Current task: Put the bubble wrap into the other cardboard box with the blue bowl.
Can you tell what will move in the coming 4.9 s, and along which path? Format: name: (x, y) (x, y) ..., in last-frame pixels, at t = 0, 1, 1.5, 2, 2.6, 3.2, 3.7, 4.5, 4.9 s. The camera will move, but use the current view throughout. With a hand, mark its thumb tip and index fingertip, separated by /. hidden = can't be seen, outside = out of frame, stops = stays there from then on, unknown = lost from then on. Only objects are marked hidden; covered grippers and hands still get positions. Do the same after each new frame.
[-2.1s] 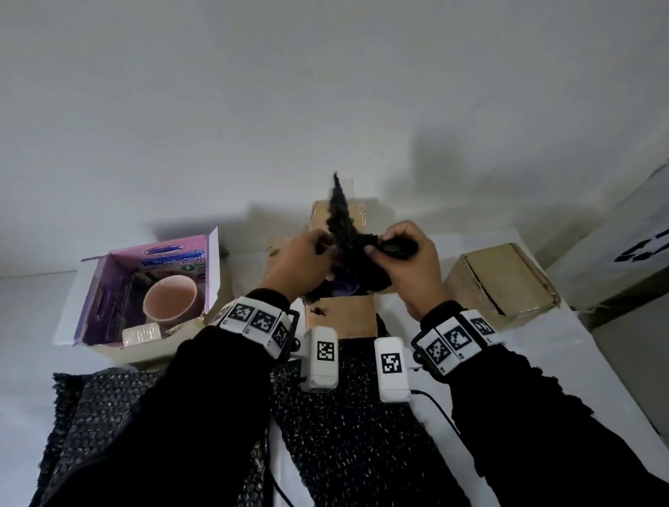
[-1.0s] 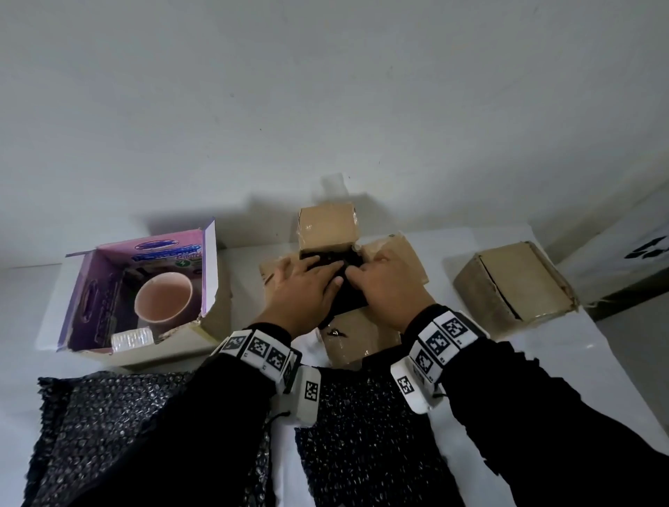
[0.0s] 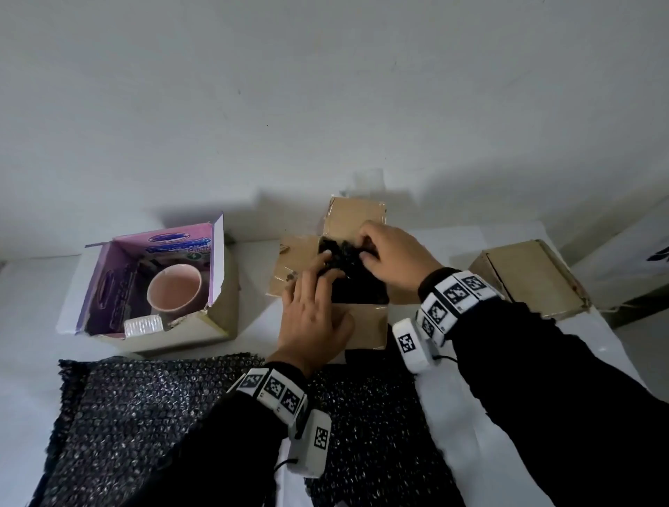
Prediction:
black bubble wrap sheet: (351, 274) (369, 255) (362, 256) (361, 254) (360, 253) (356, 249) stops
small brown cardboard box with taped flaps: (350, 284) (379, 274) (368, 273) (367, 273) (365, 274) (361, 271) (359, 271) (360, 273) (361, 264)
left hand: (348, 316)/(342, 278) (394, 319)/(370, 323) (383, 313)/(370, 306) (383, 322)/(365, 316) (376, 330)/(367, 301) (354, 312)/(336, 285) (339, 282)/(336, 279) (345, 311)/(333, 281) (364, 310)/(338, 268)
right hand: (362, 257)/(359, 246) (400, 297)/(381, 276) (395, 304)/(390, 303) (391, 321)/(389, 302) (387, 317)/(384, 297) (369, 309)/(370, 301) (368, 306)/(369, 295) (369, 310)/(370, 279) (374, 304)/(375, 262)

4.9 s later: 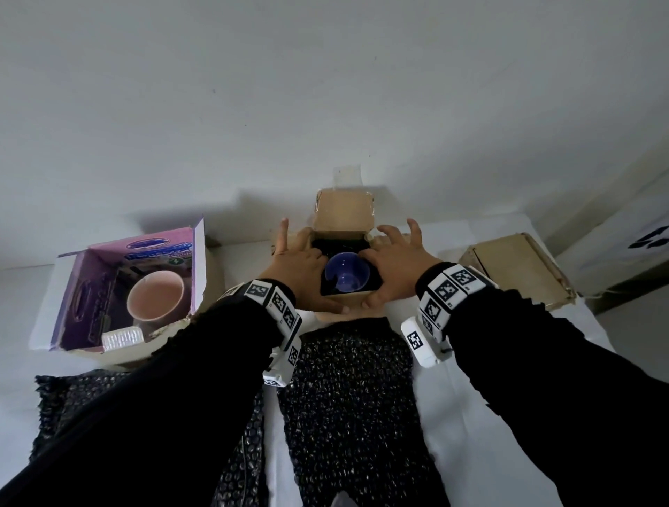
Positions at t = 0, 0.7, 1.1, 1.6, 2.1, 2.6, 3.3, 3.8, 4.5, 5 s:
black bubble wrap sheet: (355, 413) outside hidden hidden (378, 305) (363, 245) (361, 294) (362, 331) (340, 318) (341, 318)
small brown cardboard box with taped flaps: (345, 268) (355, 301) (355, 301) (355, 301) (355, 301) (355, 301) (353, 312) (355, 315) (350, 306) (350, 306)
left hand: (352, 311)/(324, 269) (347, 369)/(338, 312) (327, 325)/(317, 321) (292, 219)/(292, 205) (320, 291)/(316, 278) (332, 293)/(331, 281) (297, 334)/(317, 332) (333, 340)/(320, 325) (333, 324)/(315, 326) (316, 251)/(292, 217)
right hand: (363, 304)/(362, 260) (385, 377)/(382, 361) (394, 338)/(394, 324) (403, 204)/(390, 181) (392, 281)/(388, 275) (379, 291)/(373, 280) (366, 330)/(371, 321) (365, 336)/(363, 321) (393, 219)/(400, 251) (395, 253)/(377, 241)

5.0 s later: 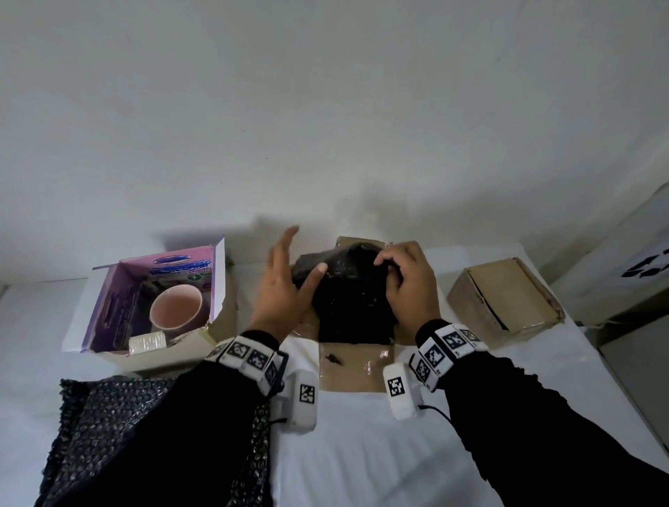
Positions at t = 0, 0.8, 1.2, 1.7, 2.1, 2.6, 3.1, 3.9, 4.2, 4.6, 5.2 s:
black bubble wrap sheet: (351, 295) (350, 306) (348, 309) (345, 307) (352, 306) (354, 309) (353, 307) (344, 311) (349, 314) stops
left hand: (325, 267)/(304, 237) (341, 300)/(335, 306) (340, 308)/(327, 292) (348, 314)/(327, 316) (355, 318)/(337, 289) (347, 322)/(328, 312) (345, 321)/(329, 316) (332, 360)/(327, 352) (332, 375)/(319, 358) (310, 369)/(313, 359) (326, 359)/(325, 345)
right hand: (396, 271)/(380, 260) (359, 304)/(370, 312) (363, 300)/(365, 300) (352, 298)/(358, 304) (363, 317)/(382, 321) (363, 334)/(375, 336) (359, 330)/(384, 334) (369, 336)/(360, 343) (360, 370)/(368, 360) (367, 363)/(373, 361) (365, 364)/(378, 349)

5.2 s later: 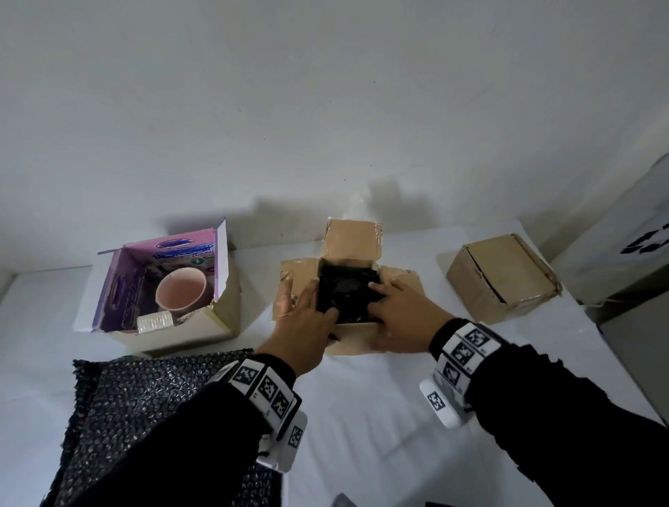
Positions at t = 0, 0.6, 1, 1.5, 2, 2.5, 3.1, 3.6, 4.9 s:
left hand: (329, 335)/(328, 322) (351, 305)/(327, 297) (360, 311)/(329, 287) (343, 299)/(328, 297) (353, 330)/(330, 329) (340, 317)/(321, 307) (333, 313)/(325, 278) (325, 306)/(319, 285) (307, 301)/(269, 276)
right hand: (366, 337)/(379, 324) (358, 295)/(373, 309) (356, 304)/(360, 309) (344, 334)/(375, 334) (352, 321)/(377, 314) (385, 290)/(381, 293) (376, 280)/(373, 272) (373, 287)/(369, 288) (409, 295)/(427, 285)

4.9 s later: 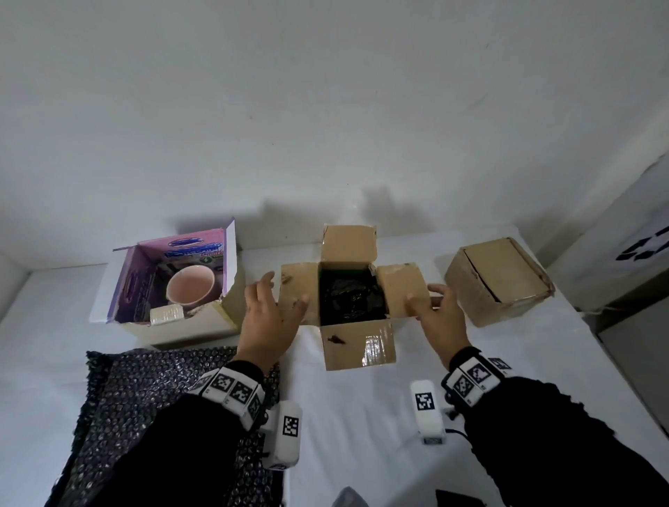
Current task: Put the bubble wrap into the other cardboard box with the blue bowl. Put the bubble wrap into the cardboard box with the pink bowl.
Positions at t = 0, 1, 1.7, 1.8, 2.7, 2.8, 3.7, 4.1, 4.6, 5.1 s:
small brown cardboard box with taped flaps: (352, 300) (353, 294) (352, 300) (353, 300) (358, 304) (362, 302) (382, 288) stops
black bubble wrap sheet: (157, 408) (157, 408) (157, 408) (157, 408) (157, 408) (157, 408) (157, 408) (192, 462) (159, 428) (139, 359)
left hand: (310, 297)/(274, 274) (341, 307)/(321, 295) (336, 302)/(323, 298) (336, 303)/(323, 302) (330, 308)/(321, 288) (337, 310)/(332, 286) (235, 365)/(235, 361) (180, 452)/(179, 407) (128, 390)/(125, 384) (88, 368)/(89, 359)
right hand: (407, 294)/(425, 285) (364, 277)/(383, 255) (354, 275)/(353, 278) (353, 299)/(352, 302) (368, 329)/(357, 315) (378, 329)/(367, 318) (292, 364)/(294, 356) (235, 420)/(242, 401) (182, 374)/(203, 333) (196, 292)/(192, 263)

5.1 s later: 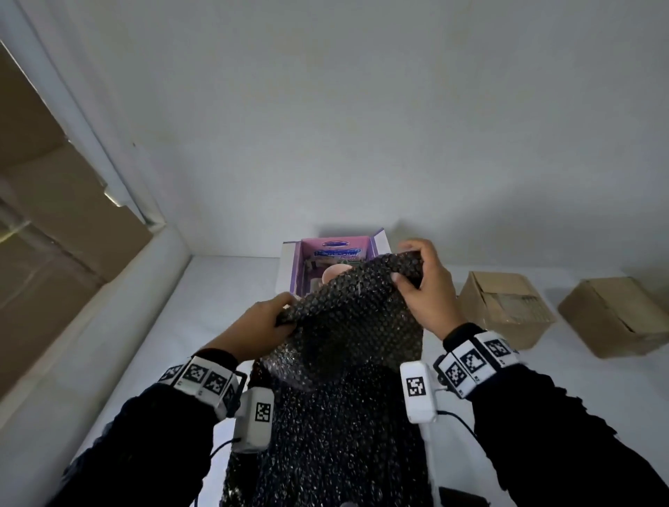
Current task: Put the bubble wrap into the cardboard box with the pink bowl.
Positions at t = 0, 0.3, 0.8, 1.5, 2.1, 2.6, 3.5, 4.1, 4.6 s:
black bubble wrap sheet: (350, 319) (340, 335) (355, 293) (336, 244) (339, 247) (339, 253) (336, 260) stops
black bubble wrap sheet: (334, 444) (334, 444) (334, 444) (334, 444) (334, 444) (334, 444) (331, 387) (337, 365) (335, 337)
left hand: (294, 324)/(296, 317) (316, 295)/(323, 284) (337, 272)/(333, 274) (313, 257)/(317, 251) (323, 270)/(330, 251) (322, 273)/(327, 258) (316, 316)/(321, 300) (309, 386)/(298, 376) (284, 345)/(287, 338)
right hand: (396, 274)/(399, 250) (352, 325)/(355, 268) (382, 277)/(374, 264) (359, 248)/(351, 240) (351, 267)/(352, 247) (353, 254)/(350, 249) (344, 349)/(346, 334) (371, 313)/(373, 319) (410, 282)/(395, 282)

